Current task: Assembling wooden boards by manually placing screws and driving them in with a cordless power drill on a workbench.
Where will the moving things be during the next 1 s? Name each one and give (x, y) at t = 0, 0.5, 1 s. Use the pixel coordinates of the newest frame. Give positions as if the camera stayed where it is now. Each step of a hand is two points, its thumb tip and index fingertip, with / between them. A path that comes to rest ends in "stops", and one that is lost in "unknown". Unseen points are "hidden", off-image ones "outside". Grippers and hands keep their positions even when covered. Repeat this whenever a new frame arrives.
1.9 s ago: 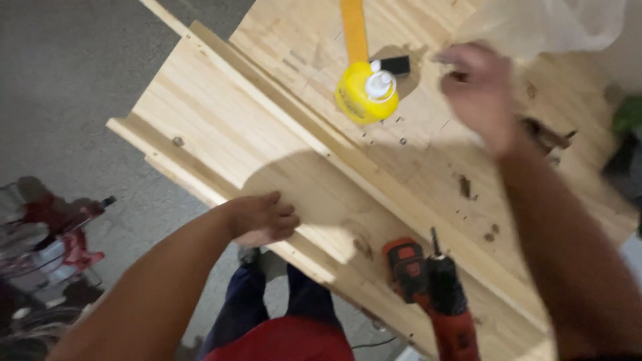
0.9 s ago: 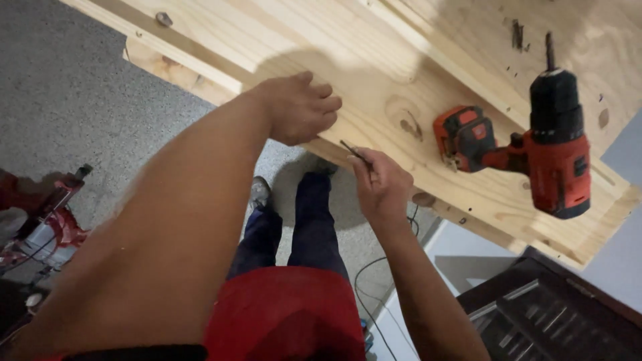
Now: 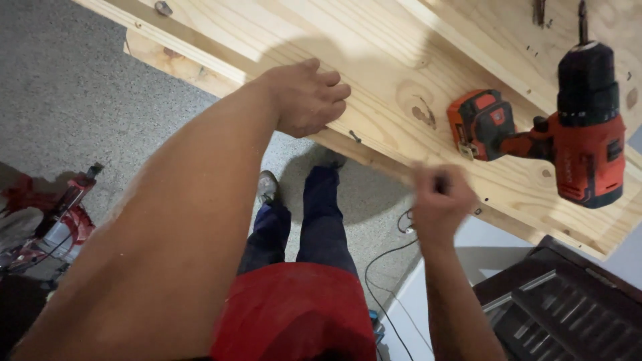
orange and black cordless drill: (562, 140) (575, 115) hidden
right hand: (421, 164)/(428, 184) (524, 112)/(522, 104) unknown

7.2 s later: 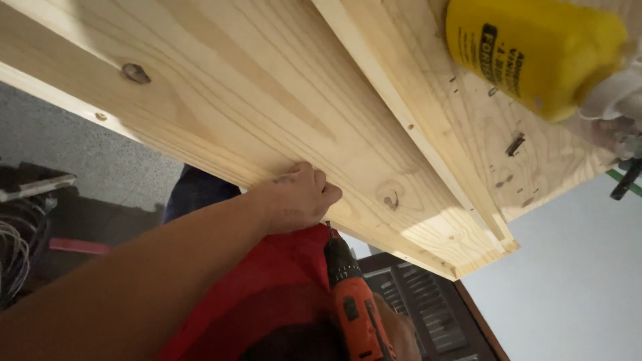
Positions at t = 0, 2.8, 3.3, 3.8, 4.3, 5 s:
orange and black cordless drill: hidden (359, 315) (356, 311) (357, 306) (341, 280) (443, 237)
left hand: (313, 206)/(309, 192) (319, 203)/(309, 197) (317, 198)/(314, 197) (315, 198)/(317, 194) (321, 199)/(317, 189) (309, 185)/(310, 181)

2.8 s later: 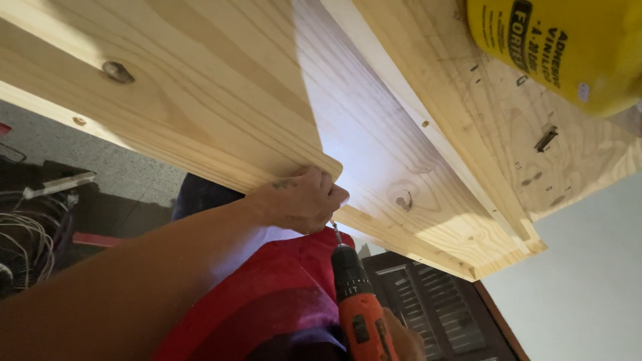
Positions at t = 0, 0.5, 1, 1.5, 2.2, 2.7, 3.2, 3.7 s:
orange and black cordless drill: (363, 319) (361, 314) (363, 308) (348, 279) (455, 237) outside outside outside
left hand: (323, 203)/(312, 196) (320, 198)/(317, 197) (318, 198)/(320, 194) (325, 199)/(321, 188) (312, 184)/(314, 180) (308, 205)/(310, 193) (286, 246)/(308, 237) outside
right hand: (354, 323)/(355, 314) (356, 316)/(357, 309) (359, 319)/(363, 304) (435, 190)/(435, 182) unknown

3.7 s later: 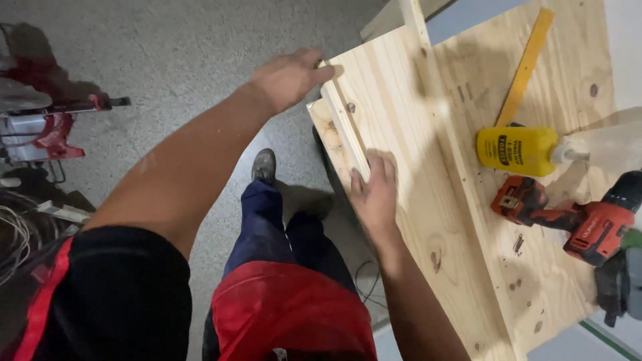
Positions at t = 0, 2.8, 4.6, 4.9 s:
thin brass-colored screw: hidden (526, 240) (551, 256) (558, 258)
right hand: (359, 176)/(370, 156) (525, 247)/(530, 244) (556, 260)/(549, 259) (565, 259)/(555, 261)

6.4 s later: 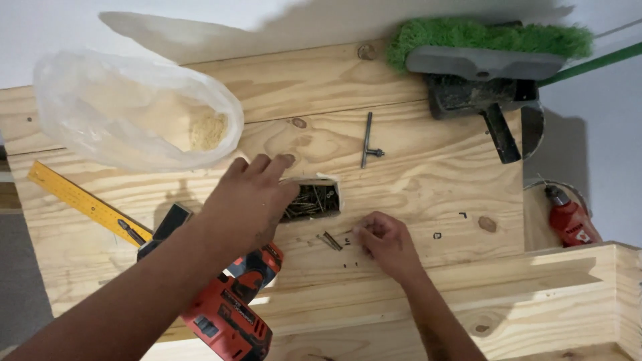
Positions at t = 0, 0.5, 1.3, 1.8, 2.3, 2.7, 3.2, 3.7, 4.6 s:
thin brass-colored screw: (349, 232) (370, 171) stops
left hand: (279, 213)/(284, 197) (292, 207)/(297, 206) (302, 179)/(304, 177) (286, 193)/(288, 185) (282, 194)/(276, 196) (275, 200)/(279, 191) (271, 207)/(286, 208) (273, 207)/(285, 198) (272, 211)/(285, 212)
right hand: (358, 227)/(357, 229) (382, 176)/(387, 172) (379, 174)/(385, 173) stops

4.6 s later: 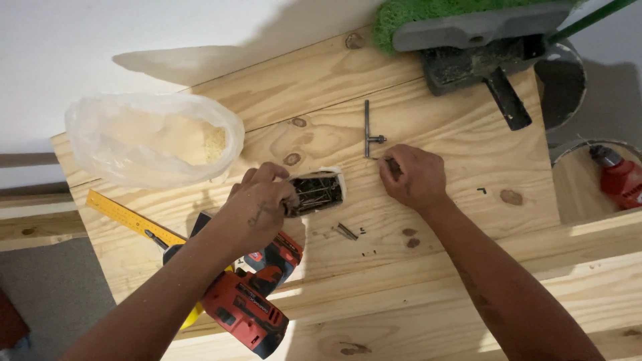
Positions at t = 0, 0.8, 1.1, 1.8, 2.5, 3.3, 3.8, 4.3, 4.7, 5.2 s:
left hand: (278, 209)/(292, 208) (287, 200)/(306, 195) (299, 186)/(302, 186) (275, 200)/(281, 198) (292, 202)/(289, 199) (288, 262)/(283, 268) (289, 234)/(283, 234) (283, 202)/(283, 198) (289, 194)/(287, 190) (275, 201)/(272, 187)

